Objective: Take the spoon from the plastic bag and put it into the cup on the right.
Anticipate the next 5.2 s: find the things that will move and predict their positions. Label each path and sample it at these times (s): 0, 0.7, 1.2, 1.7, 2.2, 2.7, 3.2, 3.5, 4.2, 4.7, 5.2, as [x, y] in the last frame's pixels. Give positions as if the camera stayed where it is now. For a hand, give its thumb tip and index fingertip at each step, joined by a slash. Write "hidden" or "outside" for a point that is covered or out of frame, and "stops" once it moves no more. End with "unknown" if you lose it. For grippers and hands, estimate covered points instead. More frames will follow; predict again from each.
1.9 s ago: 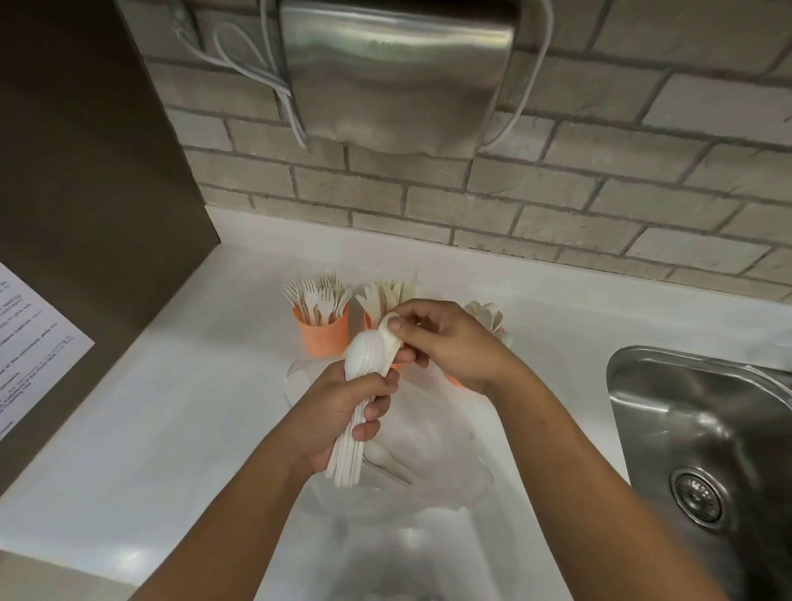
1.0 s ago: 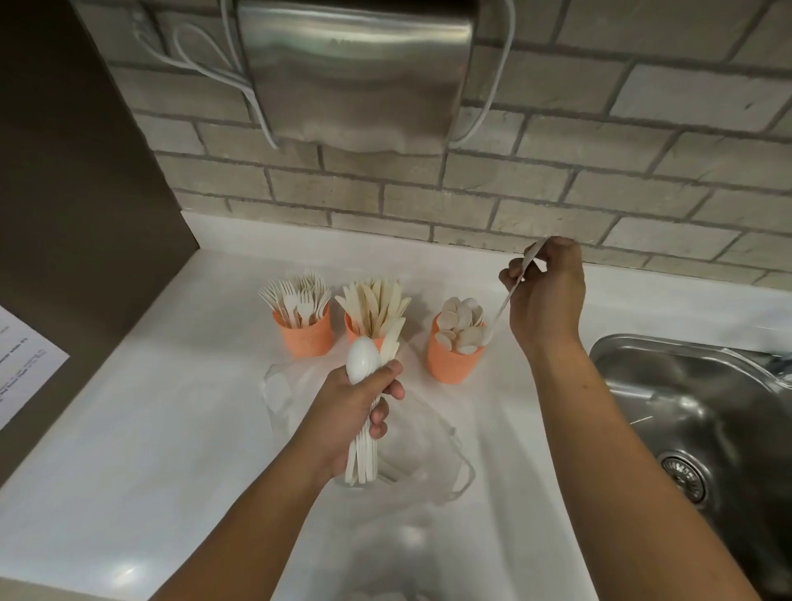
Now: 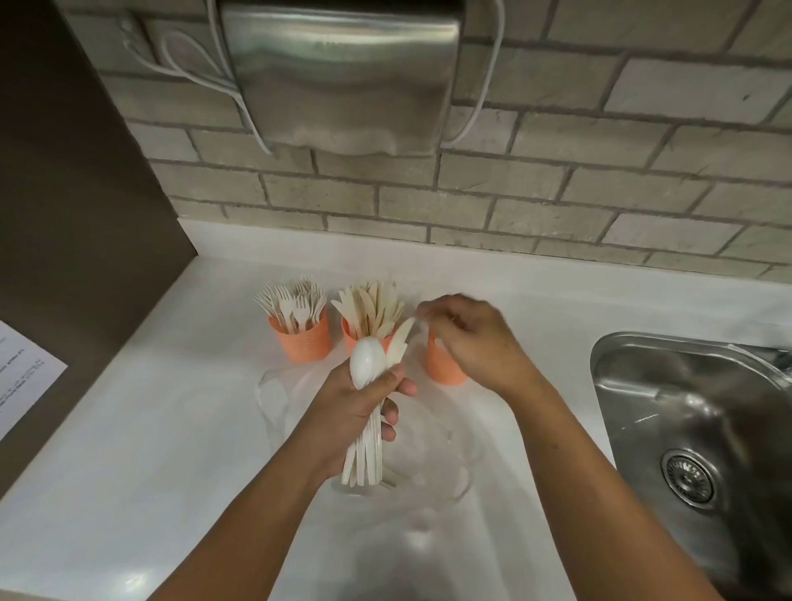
bundle of white plastic cutlery: [366, 409] [347, 414] [342, 412] [328, 415] [327, 413] [323, 413] [326, 417] [332, 415] [320, 406] [325, 362] [332, 373]
cream plastic knife: [396, 349] [404, 346] [403, 335] [388, 284] [373, 310] hidden hidden hidden hidden hidden hidden
left hand: [400, 367]/[402, 362] [377, 382]/[382, 367] [371, 378]/[373, 366] [358, 372]/[355, 369] [358, 366]/[365, 371] [363, 393]/[369, 376] [361, 392]/[364, 375] [358, 387]/[393, 382] [365, 377]/[375, 390] [315, 357]/[337, 376] [330, 373]/[341, 397]
right hand: [426, 312]/[416, 317] [433, 314]/[425, 301] [437, 293]/[426, 295] [414, 236]/[416, 242] [371, 278]/[368, 268] [361, 370]/[338, 336] [352, 364]/[349, 349] [365, 352]/[351, 326] [344, 338]/[325, 334] [359, 315]/[354, 309] [383, 338]/[386, 328]

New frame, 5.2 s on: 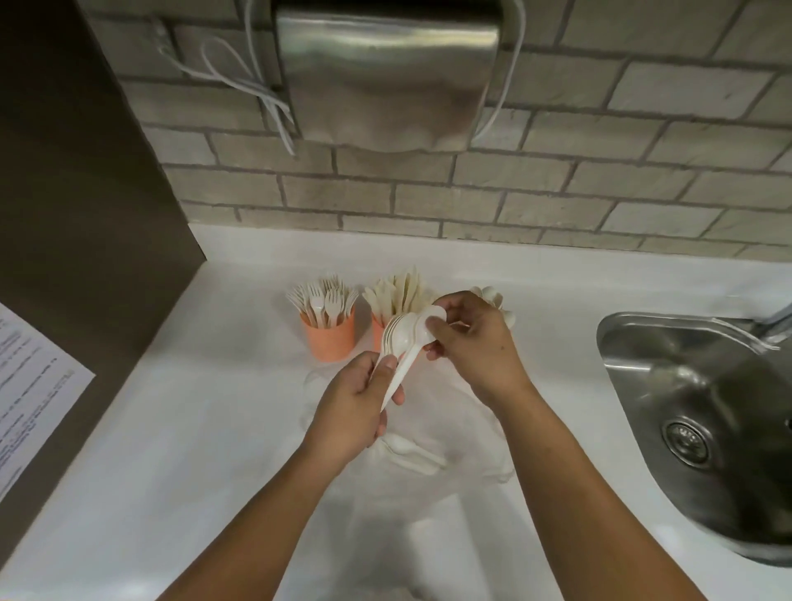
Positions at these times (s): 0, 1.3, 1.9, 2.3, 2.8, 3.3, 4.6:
bundle of white plastic cutlery: [389, 357] [437, 334] [459, 339] [439, 332] [428, 333] [433, 335] [506, 278]
white plastic spoon: [412, 349] [494, 307] hidden hidden hidden hidden hidden
white plastic spoon: hidden hidden hidden [470, 323] [504, 280] [480, 315] hidden
left hand: [388, 357]/[398, 379] [435, 333]/[447, 346] [462, 331]/[472, 337] [436, 335]/[458, 339] [425, 336]/[441, 338] [431, 337]/[446, 340] [438, 372]/[452, 365]
right hand: [433, 322]/[435, 313] [502, 295]/[485, 290] [475, 298]/[469, 303] [497, 288]/[493, 285] [526, 241]/[521, 245] [490, 301]/[487, 303] [539, 245]/[528, 243]

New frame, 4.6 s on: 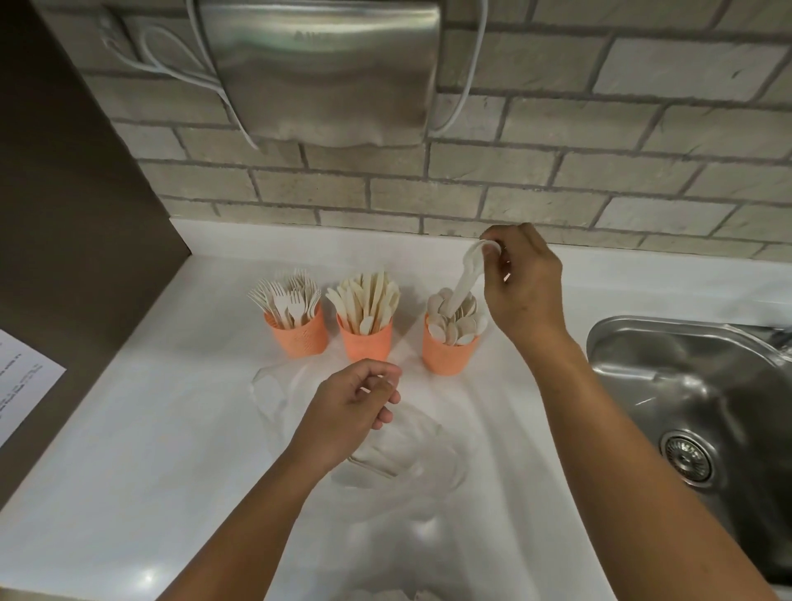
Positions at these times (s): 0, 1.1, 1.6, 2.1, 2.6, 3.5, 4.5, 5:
clear plastic bag: [374, 444] [374, 444] [324, 474] [325, 482] [320, 473] [305, 461] [331, 434] [363, 494]
small bunch of white spoons: [375, 461] [354, 452] [351, 449] [348, 450] [360, 438] [330, 470] [376, 378] [311, 370]
left hand: [385, 382]/[400, 375] [332, 442]/[344, 402] [287, 458]/[297, 438] [291, 463]/[292, 447] [286, 452]/[277, 455] [258, 452]/[259, 456] [260, 449]/[262, 450] [328, 328]/[324, 278]
right hand: [497, 248]/[487, 245] [367, 452]/[376, 443] [373, 470]/[373, 442] [360, 456]/[358, 445] [346, 446]/[341, 414] [344, 490]/[349, 457] [366, 386]/[356, 383] [304, 384]/[309, 385]

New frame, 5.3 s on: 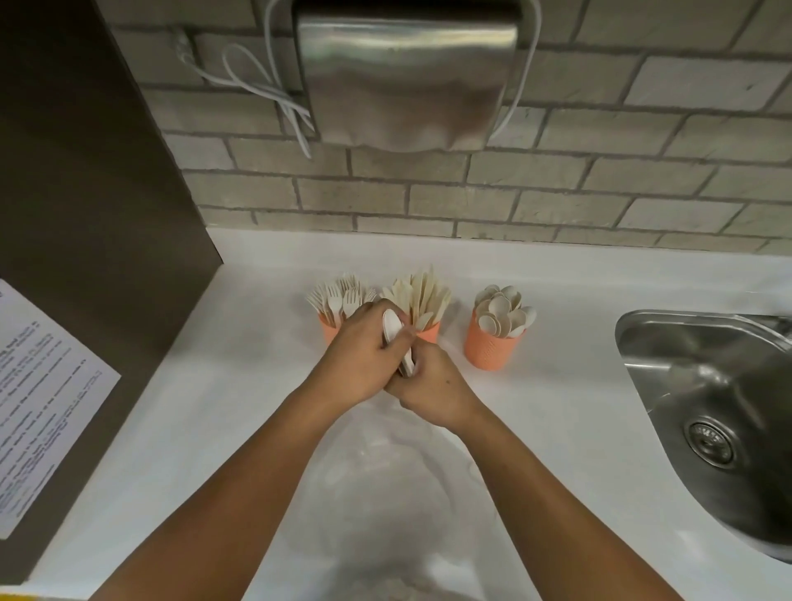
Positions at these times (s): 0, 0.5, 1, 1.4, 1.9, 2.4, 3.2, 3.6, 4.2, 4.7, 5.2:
small bunch of white spoons: [401, 349] [381, 358] [399, 376] [427, 348] [477, 367] [462, 341] [482, 324] [487, 328] [486, 324] stops
white plastic spoon: hidden hidden hidden hidden [490, 344] [560, 258] [523, 296] hidden hidden hidden hidden
white plastic spoon: hidden hidden hidden hidden hidden hidden hidden hidden [494, 321] [540, 277] [532, 298]
left hand: [404, 329]/[407, 333] [364, 329]/[361, 297] [378, 326]/[384, 318] [432, 335]/[442, 351] [485, 344]/[505, 357] [461, 328]/[481, 356] [485, 325]/[478, 330] [483, 323]/[487, 319] [480, 323]/[484, 315] [479, 322]/[474, 314] [481, 321]/[473, 310]
right hand: [386, 375]/[383, 365] [386, 357]/[386, 377] [406, 358]/[395, 403] [445, 355]/[435, 396] [495, 324]/[489, 339] [595, 224]/[581, 215] [517, 289]/[511, 283] [506, 294]/[500, 280] [508, 296]/[503, 281] [567, 243]/[554, 230] [518, 283]/[509, 277]

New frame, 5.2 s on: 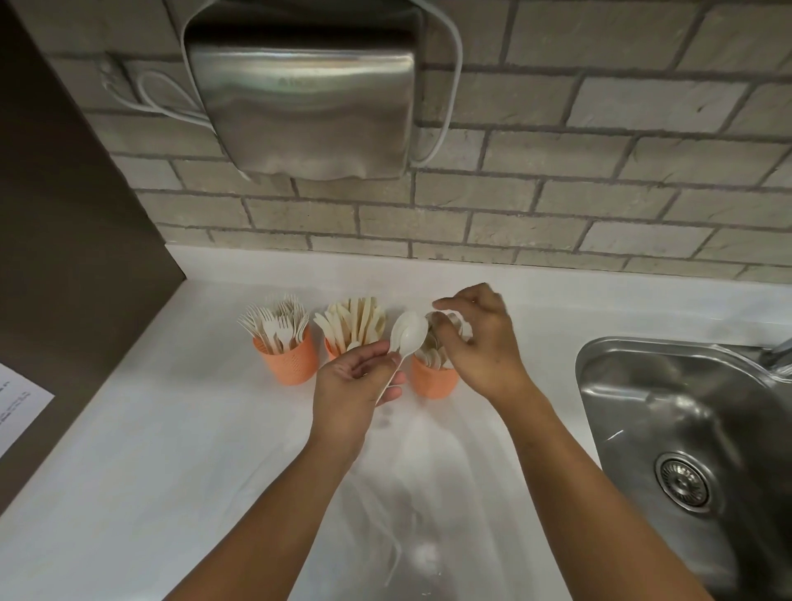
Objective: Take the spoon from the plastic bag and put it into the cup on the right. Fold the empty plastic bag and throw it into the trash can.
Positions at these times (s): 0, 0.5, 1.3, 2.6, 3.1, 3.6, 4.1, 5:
clear plastic bag: [346, 514] [346, 514] [346, 514] [346, 514] [327, 516] [359, 333] [253, 556] [316, 530]
small bunch of white spoons: [397, 357] [374, 344] [407, 344] hidden hidden hidden hidden hidden
left hand: [395, 356]/[390, 344] [377, 354]/[374, 344] [397, 359]/[397, 341] [318, 406]/[314, 389] [257, 504]/[257, 470] [52, 442]/[64, 422] [201, 502]/[126, 417] [223, 545]/[208, 560]
right hand: [437, 316]/[432, 309] [501, 266]/[491, 268] [421, 318]/[417, 322] [404, 409]/[403, 380] [375, 502]/[386, 516] [413, 459]/[390, 425] outside [433, 587]/[390, 595]

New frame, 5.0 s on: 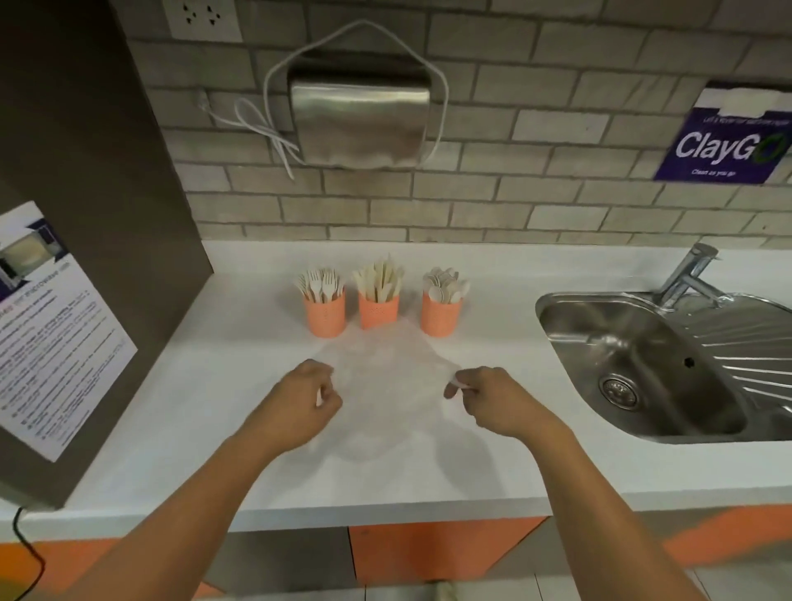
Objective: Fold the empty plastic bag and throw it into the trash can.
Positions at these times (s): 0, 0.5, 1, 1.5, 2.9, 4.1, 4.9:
clear plastic bag: [390, 390] [417, 341] [425, 314] [433, 311] [414, 347] [431, 343] [412, 335]
left hand: [333, 396]/[324, 408] [391, 333]/[373, 311] [372, 305]/[387, 295] [365, 263]/[377, 269] [358, 331]/[366, 314] [381, 374]/[384, 361] [350, 303]/[356, 307]
right hand: [479, 391]/[452, 404] [471, 316]/[468, 282] [447, 318]/[469, 235] [481, 306]/[463, 251] [441, 346]/[449, 302] [496, 288]/[480, 300] [458, 324]/[446, 333]

